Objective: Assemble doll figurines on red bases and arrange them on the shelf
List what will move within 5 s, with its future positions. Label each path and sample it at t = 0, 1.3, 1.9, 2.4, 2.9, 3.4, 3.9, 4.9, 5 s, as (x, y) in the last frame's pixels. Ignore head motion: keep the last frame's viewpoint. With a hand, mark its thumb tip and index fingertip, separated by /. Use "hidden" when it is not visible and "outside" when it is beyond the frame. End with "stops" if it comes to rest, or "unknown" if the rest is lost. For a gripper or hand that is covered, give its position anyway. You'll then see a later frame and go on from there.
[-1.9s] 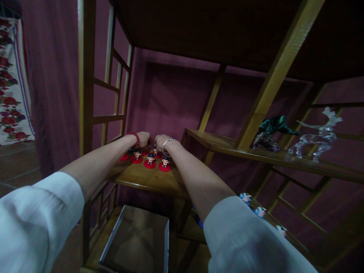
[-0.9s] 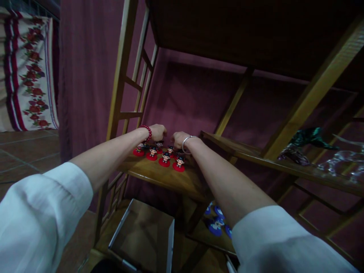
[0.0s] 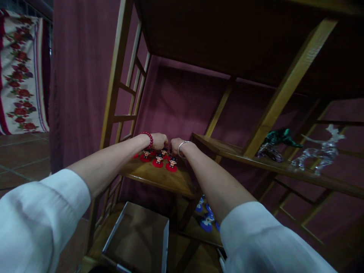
left hand: (160, 147)/(167, 149) (158, 142)/(162, 142) (156, 141)/(160, 141) (154, 139)/(160, 139) (162, 144)/(167, 147) (166, 212)/(176, 214) (167, 264)/(173, 271) outside outside
right hand: (176, 158)/(173, 151) (166, 154)/(164, 148) (165, 154)/(164, 148) (163, 144)/(162, 141) (164, 146)/(165, 148) (166, 208)/(168, 212) (169, 264)/outside outside outside

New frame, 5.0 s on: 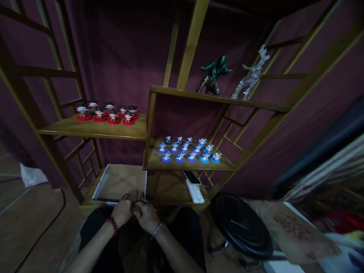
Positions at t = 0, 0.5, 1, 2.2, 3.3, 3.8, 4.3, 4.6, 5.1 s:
left hand: (129, 207)/(138, 199) (151, 195)/(158, 192) (132, 173)/(139, 168) (87, 113)/(86, 105) (86, 114)/(84, 103) (85, 115)/(84, 105) (82, 114)/(77, 98) (77, 112)/(73, 97) (76, 111)/(74, 98)
right hand: (137, 213)/(133, 206) (154, 204)/(146, 200) (151, 197)/(145, 193) (87, 104)/(81, 98) (93, 114)/(95, 111) (94, 115)/(94, 112) (110, 118)/(109, 111) (113, 118)/(112, 112) (113, 119)/(112, 114)

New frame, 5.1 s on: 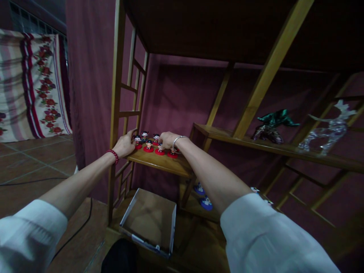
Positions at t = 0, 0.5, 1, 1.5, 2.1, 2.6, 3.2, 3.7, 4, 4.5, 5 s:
right hand: (161, 151)/(160, 146) (172, 152)/(172, 145) (172, 155)/(171, 152) (172, 145)/(172, 141) (174, 148)/(174, 139) (175, 147)/(174, 141) (175, 148)/(174, 141) (176, 148)/(175, 141) (174, 148)/(175, 143) (169, 142)/(167, 137) (169, 145)/(165, 142)

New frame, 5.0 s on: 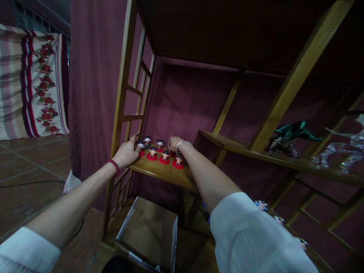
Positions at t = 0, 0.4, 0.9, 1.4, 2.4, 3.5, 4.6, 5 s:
right hand: (172, 152)/(169, 148) (170, 152)/(169, 148) (162, 146)/(160, 141) (161, 146)/(158, 141) (158, 146)/(157, 140) (148, 143)/(144, 139) (150, 142)/(145, 136) (158, 136)/(153, 130)

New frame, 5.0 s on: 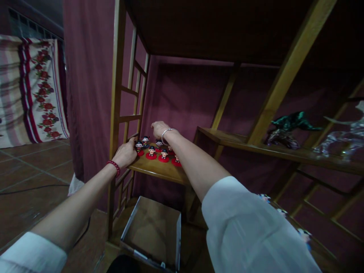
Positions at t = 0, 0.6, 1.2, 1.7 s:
left hand: (134, 149)/(137, 139) (130, 165)/(139, 151) (166, 242)/(177, 235) outside
right hand: (156, 135)/(151, 129) (157, 146)/(149, 143) (183, 259)/(168, 250) outside

